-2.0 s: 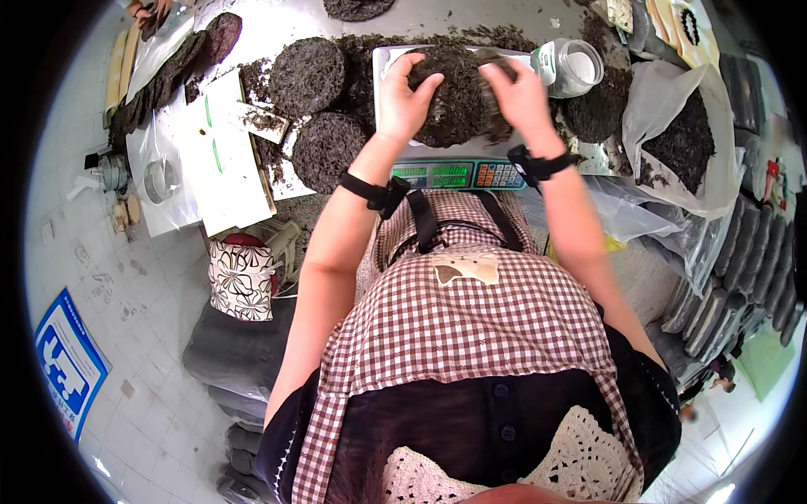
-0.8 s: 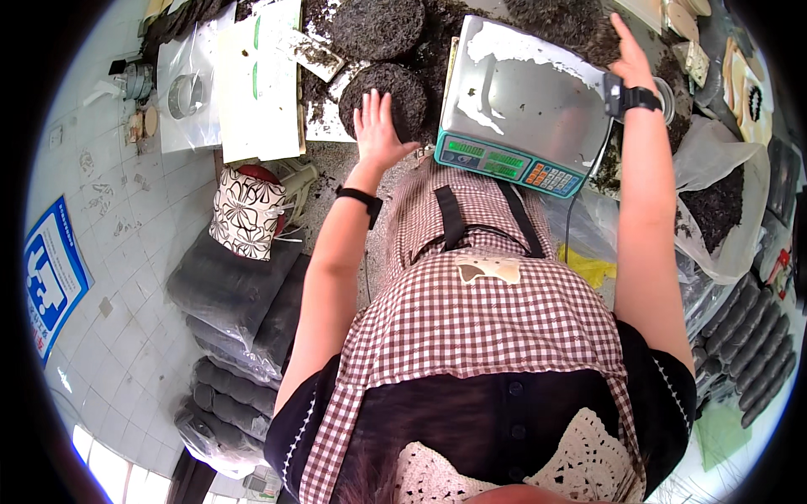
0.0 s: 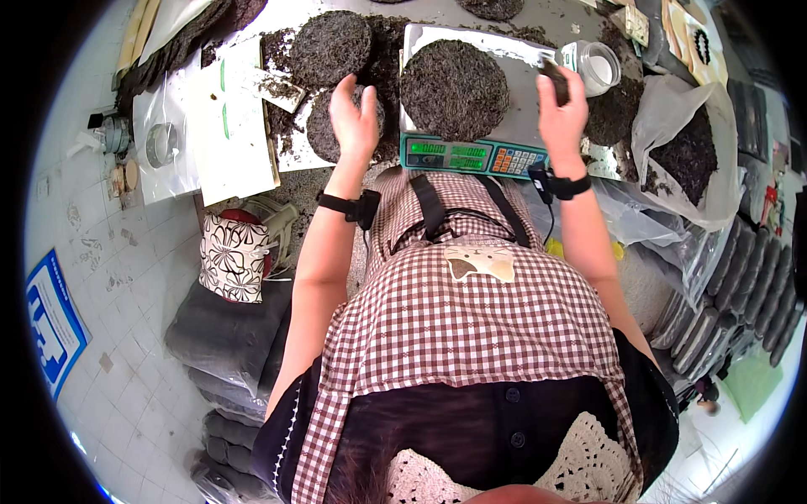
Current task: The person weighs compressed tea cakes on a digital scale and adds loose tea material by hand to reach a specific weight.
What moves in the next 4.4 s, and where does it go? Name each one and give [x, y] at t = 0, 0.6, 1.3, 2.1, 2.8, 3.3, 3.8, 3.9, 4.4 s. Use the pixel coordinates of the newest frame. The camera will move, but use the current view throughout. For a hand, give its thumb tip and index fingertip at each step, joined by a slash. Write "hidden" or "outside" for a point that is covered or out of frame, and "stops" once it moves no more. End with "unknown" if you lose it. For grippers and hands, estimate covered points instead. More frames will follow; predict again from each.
round dark tea cake: [454, 89] [454, 89] [507, 14] [477, 2] stops
round dark tea cake: [338, 125] [338, 125] [338, 125] [326, 119] [385, 67] [457, 108] stops
broken slab of compressed tea: [613, 111] [613, 111] [613, 111] [613, 111] [600, 109] [525, 86] [486, 57] [482, 63] [583, 109]
left hand: [372, 92]/[349, 79] [367, 99]/[346, 85] [379, 81]/[354, 63] [338, 152]/[314, 124] [355, 118]/[344, 95] [456, 63]/[446, 51] [430, 38]/[407, 33] [399, 34]/[395, 41] [402, 70]/[374, 54]
right hand: [539, 77]/[548, 69] [567, 96]/[570, 102] [541, 43]/[549, 35] [585, 116]/[614, 113] [622, 132]/[632, 129] [573, 109]/[569, 87] [490, 73]/[496, 67] [504, 82]/[507, 73] [587, 115]/[577, 102]

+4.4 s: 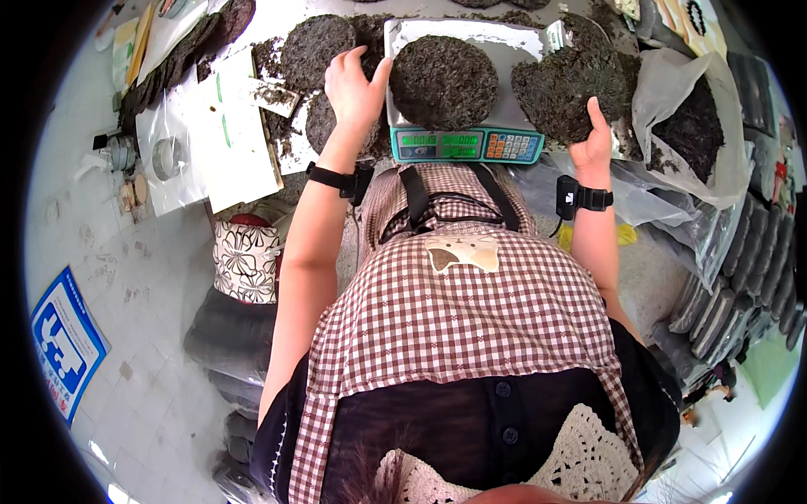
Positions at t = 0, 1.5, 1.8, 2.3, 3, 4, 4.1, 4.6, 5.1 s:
round dark tea cake: [330, 123] [330, 123] [343, 119] [343, 117] [323, 104] [449, 79] stops
broken slab of compressed tea: [570, 86] [472, 67] [498, 81] [505, 113] [514, 108] [480, 76] [471, 81] [506, 72] [562, 101]
left hand: [390, 61]/[362, 48] [378, 155]/[342, 110] [371, 137]/[338, 111] [371, 120]/[334, 103] [325, 136]/[317, 117] [468, 38]/[449, 32] [460, 40]/[442, 38] [485, 50]/[473, 39] [459, 58]/[451, 48]
right hand: [589, 96]/[578, 83] [573, 119]/[570, 101] [565, 107]/[560, 90] [559, 117]/[554, 101] [559, 119]/[556, 103] [491, 74]/[504, 60] [501, 74]/[509, 60] [495, 75]/[502, 63] [554, 97]/[558, 84]

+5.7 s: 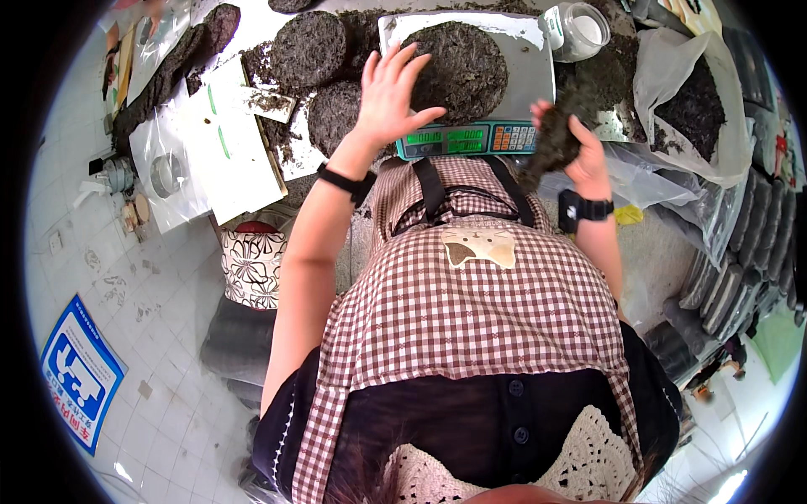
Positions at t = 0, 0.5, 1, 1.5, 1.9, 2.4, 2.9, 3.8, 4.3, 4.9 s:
round dark tea cake: [454, 72] [449, 44] outside outside stops
round dark tea cake: [337, 117] [337, 117] [347, 119] [349, 67] [418, 54] [437, 64] [427, 62] [438, 61] outside outside
broken slab of compressed tea: [559, 132] [513, 43] outside [576, 73] [476, 59] [541, 24] [497, 64] [560, 32] [586, 78] [578, 106]
left hand: [440, 102]/[422, 53] [402, 53]/[381, 26] [385, 156]/[345, 121] [335, 133]/[331, 113] [443, 67]/[427, 53] [435, 66]/[421, 53] [406, 69]/[352, 58] [426, 71]/[378, 47] outside/[290, 3] [375, 141]/[345, 106]
right hand: [574, 115]/[552, 102] [506, 34]/[503, 34] outside [589, 68]/[572, 57] [497, 47]/[494, 36] [529, 19]/[532, 10] [499, 61]/[495, 49] [554, 26]/[559, 22] [585, 77]/[589, 59] [579, 107]/[582, 88]

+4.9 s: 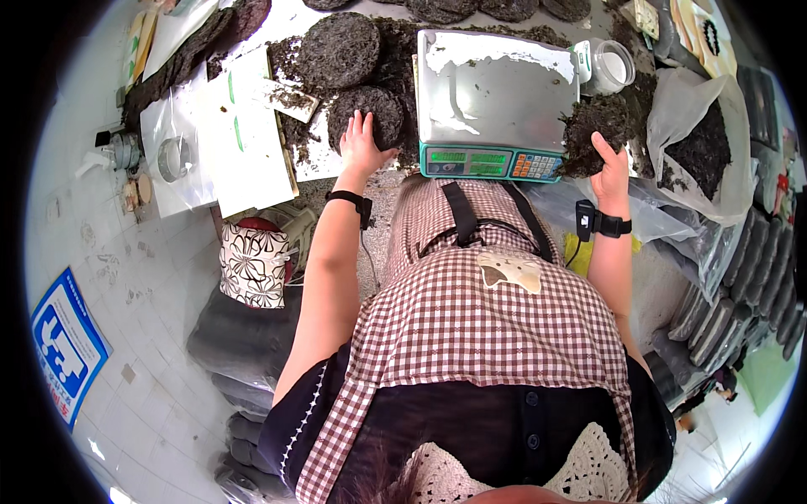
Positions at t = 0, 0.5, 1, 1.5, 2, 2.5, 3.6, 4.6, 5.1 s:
round dark tea cake: [368, 120] [368, 120] [368, 120] [368, 120] [368, 120] [368, 120] [424, 96] [464, 96] [288, 3]
broken slab of compressed tea: [594, 135] [585, 149] [603, 189] [567, 86] [641, 163] [628, 196] [599, 155] [513, 102] [568, 112]
left hand: [392, 152]/[366, 113] [409, 21]/[409, 19] [428, 18]/[428, 7] [416, 0]/outside [587, 36]/[583, 36] [596, 60]/[600, 57] [354, 100]/[365, 91] [438, 95]/[409, 79] [334, 35]/[287, 29]
right hand: [596, 135]/[599, 118] [586, 152]/[587, 134] [603, 193]/[609, 180] [570, 92]/[572, 74] [644, 166]/[649, 154] [632, 197]/[636, 191] [603, 151]/[606, 138] [518, 104]/[515, 87] [577, 116]/[572, 95]

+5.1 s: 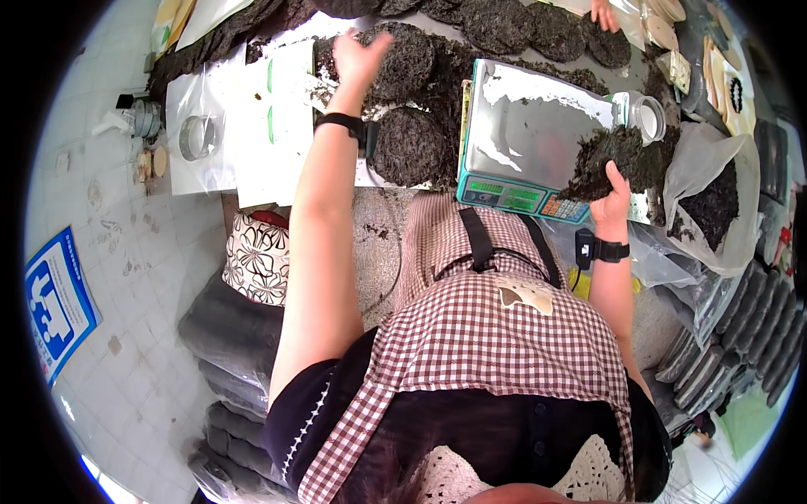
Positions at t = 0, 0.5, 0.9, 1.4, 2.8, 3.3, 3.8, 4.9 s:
round dark tea cake: [398, 60] [371, 52] [510, 82] [538, 125] [534, 119] [516, 31] [507, 34] [507, 34]
round dark tea cake: hidden [414, 72] [414, 72] [414, 72] [414, 72] [414, 72] [414, 75] [534, 112]
broken slab of compressed tea: [605, 161] [619, 192] [623, 189] [578, 145] [594, 146] [649, 209] [611, 211] [624, 224]
left hand: [391, 45]/[343, 30] [371, 71]/[368, 62] [475, 141]/[477, 109] [565, 159]/[582, 110] [535, 113]/[496, 84] [522, 5]/outside [425, 109]/[403, 81] [438, 74]/[424, 62]
right hand: [614, 166]/[610, 145] [617, 196]/[621, 177] [622, 190]/[623, 175] [591, 134]/[574, 127] [587, 141]/[584, 135] [656, 200]/[656, 193] [620, 202]/[620, 197] [635, 211]/[635, 201]

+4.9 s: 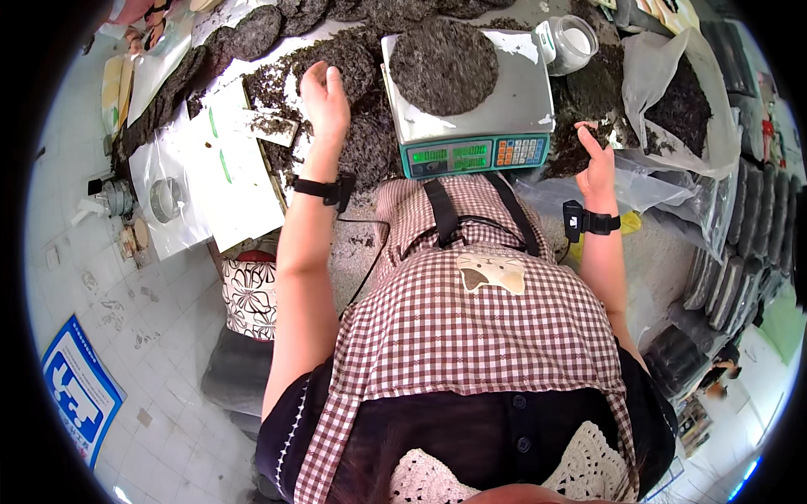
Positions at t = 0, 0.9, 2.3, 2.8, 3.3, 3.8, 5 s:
round dark tea cake: [443, 67] [447, 72] outside outside outside hidden hidden
round dark tea cake: [343, 69] [343, 69] [343, 69] [337, 71] [449, 76] stops
broken slab of compressed tea: [577, 145] [482, 72] outside [568, 93] [563, 102] [537, 79] [469, 58]
left hand: [337, 66]/[325, 61] [420, 54]/[408, 45] [352, 136]/[330, 129] [360, 95]/[333, 74] [341, 84]/[333, 79] [378, 184]/[348, 141] [450, 84]/[435, 49]
right hand: [583, 127]/[580, 117] [476, 76]/[452, 36] outside [571, 57]/[555, 60] [579, 68]/[565, 67] [544, 56]/[533, 47] [488, 68]/[500, 70]

